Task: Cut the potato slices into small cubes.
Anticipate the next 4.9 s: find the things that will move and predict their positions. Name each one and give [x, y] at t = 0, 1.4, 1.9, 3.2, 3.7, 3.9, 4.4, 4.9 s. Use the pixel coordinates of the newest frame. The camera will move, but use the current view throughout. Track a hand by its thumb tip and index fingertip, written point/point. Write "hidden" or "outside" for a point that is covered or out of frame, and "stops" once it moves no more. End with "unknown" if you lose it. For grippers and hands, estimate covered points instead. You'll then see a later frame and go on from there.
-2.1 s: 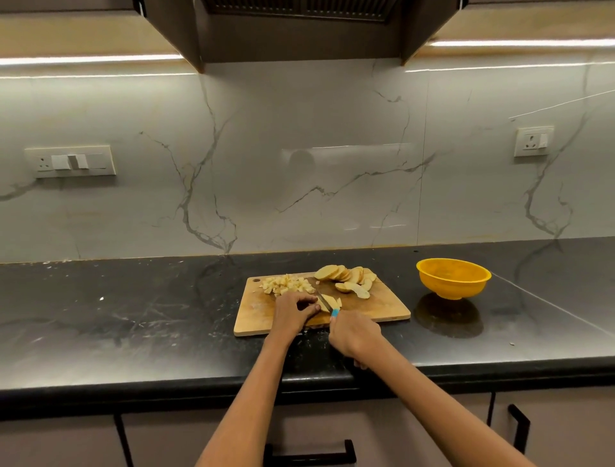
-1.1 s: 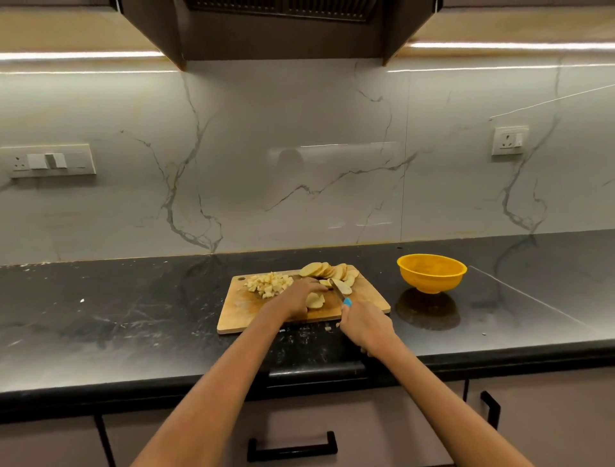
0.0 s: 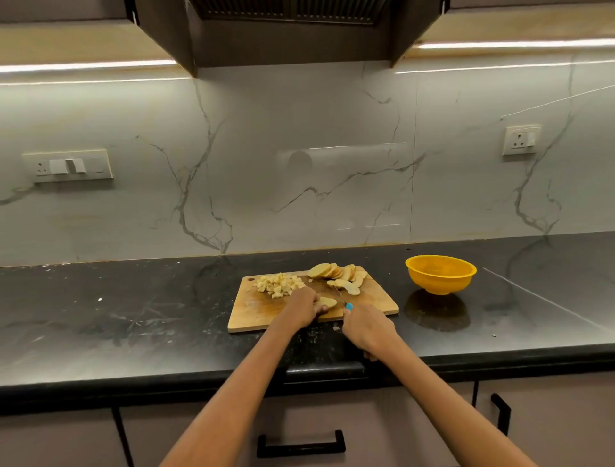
knife with blue handle: [349, 306] [340, 311] [334, 311] [335, 319] [332, 311] [332, 311] [329, 315] [331, 309]
left hand: [328, 304]/[316, 311] [325, 304]/[317, 293] [325, 305]/[318, 299] [323, 303]/[317, 297] [320, 305]/[314, 293] [320, 305]/[313, 292] [320, 302]/[322, 302] [315, 305]/[310, 290]
right hand: [344, 315]/[352, 331] [339, 315]/[348, 337] [337, 326]/[341, 324] [338, 334]/[342, 332] [333, 319]/[339, 333] [331, 318]/[342, 341] [329, 328]/[335, 328] [333, 314]/[339, 337]

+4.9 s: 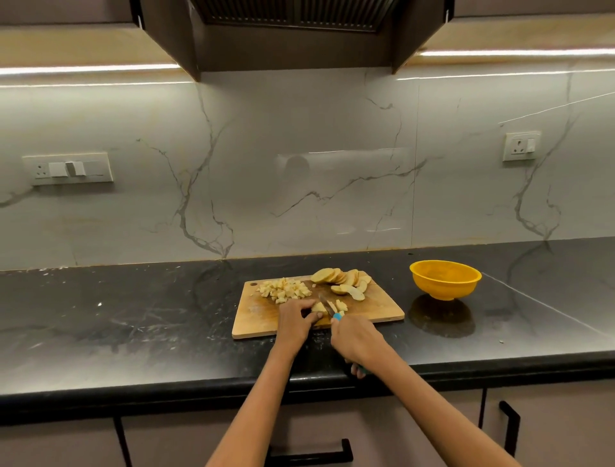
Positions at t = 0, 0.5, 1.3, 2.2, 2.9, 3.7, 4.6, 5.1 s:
left hand: [320, 311]/[314, 296] [320, 311]/[315, 299] [317, 312]/[311, 299] [315, 308]/[311, 301] [318, 311]/[314, 300] [315, 309]/[309, 294] [313, 307]/[313, 303] [301, 302]/[302, 293]
right hand: [339, 321]/[344, 344] [333, 332]/[339, 348] [337, 323]/[345, 344] [330, 334]/[338, 335] [331, 324]/[341, 333] [329, 318]/[339, 338] [332, 329]/[343, 347] [334, 319]/[342, 327]

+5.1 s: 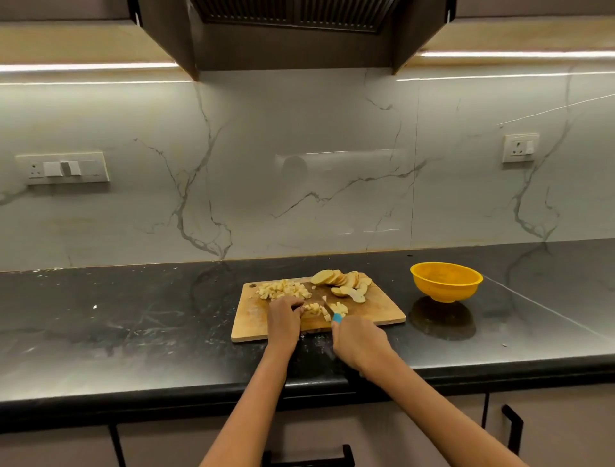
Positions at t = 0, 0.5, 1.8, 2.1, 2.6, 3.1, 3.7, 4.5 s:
knife with blue handle: [336, 317] [325, 313] [326, 276] [326, 262] [334, 256] [350, 249] [367, 242] [365, 246]
partly cut potato slice: [325, 310] [311, 306] [300, 302] [302, 302] [302, 298] [302, 298] hidden hidden
left hand: [302, 304]/[302, 295] [321, 317]/[311, 303] [283, 315]/[280, 304] [294, 297]/[294, 295] [291, 283]/[289, 280] [283, 294]/[282, 282] [322, 280]/[322, 278] [347, 286]/[350, 280]
right hand: [335, 322]/[343, 330] [327, 326]/[332, 342] [323, 277]/[328, 289] [322, 267]/[329, 268] [331, 260]/[338, 262] [346, 253]/[352, 258] [360, 247]/[365, 253] [358, 249]/[365, 252]

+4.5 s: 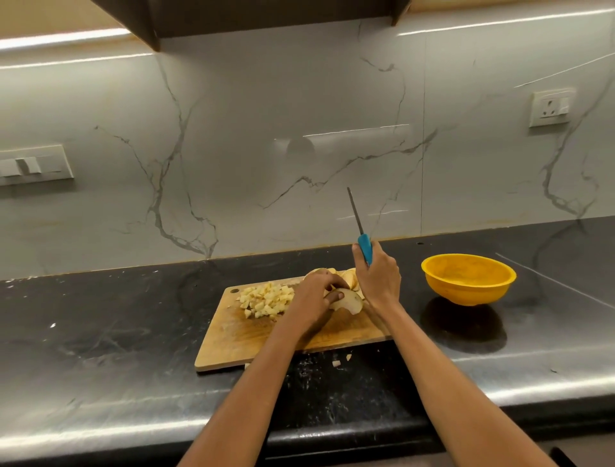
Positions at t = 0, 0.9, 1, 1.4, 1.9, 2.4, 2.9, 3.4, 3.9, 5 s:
knife with blue handle: [364, 240] [350, 322] [350, 329] [336, 327] [361, 361] [339, 335] [340, 348] [337, 335] [323, 336] [370, 329]
pale oblong potato slice: [347, 300] [319, 325] [320, 325] [318, 326] [320, 325] [318, 324] [318, 326] [317, 325] [315, 325] [340, 318]
left hand: [342, 291]/[346, 282] [323, 332]/[313, 316] [324, 331]/[314, 315] [326, 328]/[315, 316] [320, 325]/[312, 314] [319, 325]/[312, 315] [319, 325]/[311, 316] [309, 325]/[306, 315] [309, 326]/[307, 319] [342, 313]/[337, 306]
right hand: [355, 244]/[364, 246] [349, 318]/[354, 346] [345, 327]/[355, 355] [336, 342]/[344, 344] [359, 372]/[372, 365] [334, 346]/[344, 355] [338, 365]/[348, 360] [334, 349]/[346, 357] [329, 353]/[339, 353] [366, 330]/[377, 340]

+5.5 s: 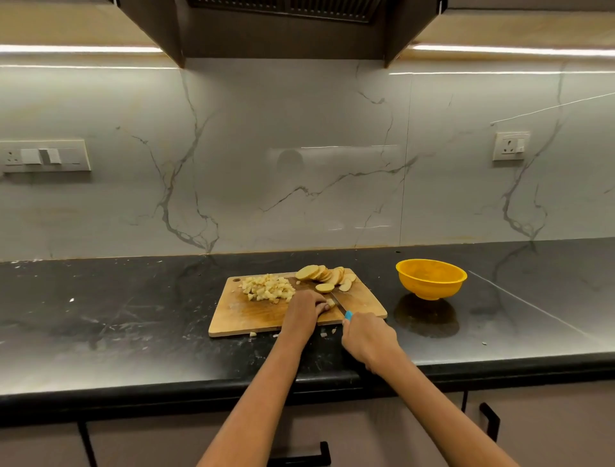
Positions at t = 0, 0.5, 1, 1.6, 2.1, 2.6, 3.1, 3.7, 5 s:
knife with blue handle: [348, 315] [346, 324] [339, 316] [347, 325] [331, 315] [339, 326] [326, 315] [335, 325] [345, 316]
left hand: [329, 300]/[327, 295] [330, 302]/[327, 302] [322, 299]/[323, 294] [323, 301]/[323, 294] [315, 300]/[317, 304] [314, 300]/[319, 296] [310, 299]/[313, 298] [309, 297]/[312, 299] [318, 305]/[312, 289]
right hand: [344, 317]/[355, 327] [350, 336]/[357, 332] [337, 326]/[346, 329] [347, 336]/[354, 333] [330, 326]/[337, 325] [339, 336]/[346, 335] [325, 325]/[330, 334] [332, 329]/[340, 332] [345, 328]/[349, 341]

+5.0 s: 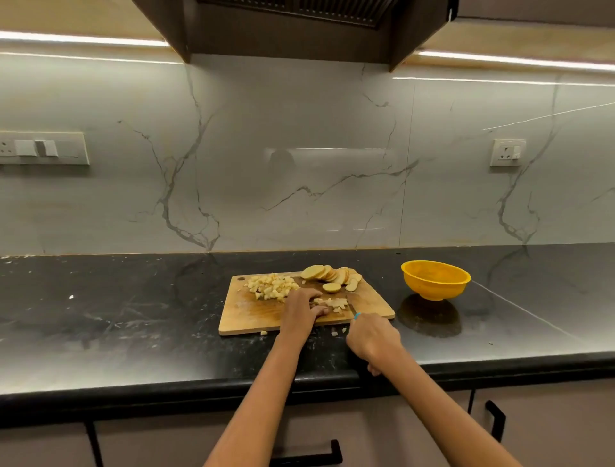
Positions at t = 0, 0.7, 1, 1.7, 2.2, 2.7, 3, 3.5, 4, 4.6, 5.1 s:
knife with blue handle: [356, 315] [312, 307] [328, 287] [317, 273] [321, 251] [333, 247] [350, 240] [352, 246] [349, 247] [349, 249] [344, 288]
pale oblong potato slice: [332, 304] [303, 299] [303, 300] [290, 293] [294, 291] hidden hidden hidden hidden hidden hidden
small round potato slice: [332, 287] [332, 287] [332, 287] [332, 287] [332, 287] [332, 287] [332, 287] [332, 287] [331, 278] [319, 280] [319, 283]
left hand: [325, 304]/[319, 288] [308, 306]/[303, 291] [318, 302]/[310, 288] [283, 277]/[286, 272] [291, 291]/[285, 285] [314, 297]/[315, 293] [304, 282]/[304, 280] [299, 268]/[303, 259] [331, 283]/[333, 279] [327, 283]/[325, 268] [324, 287]/[322, 272]
right hand: [356, 327]/[359, 340] [315, 318]/[318, 331] [325, 286]/[332, 305] [315, 273]/[319, 288] [317, 253]/[319, 262] [329, 249]/[333, 256] [344, 244]/[348, 253] [348, 251]/[354, 257] [343, 251]/[351, 255] [345, 252]/[346, 263] [342, 288]/[342, 306]

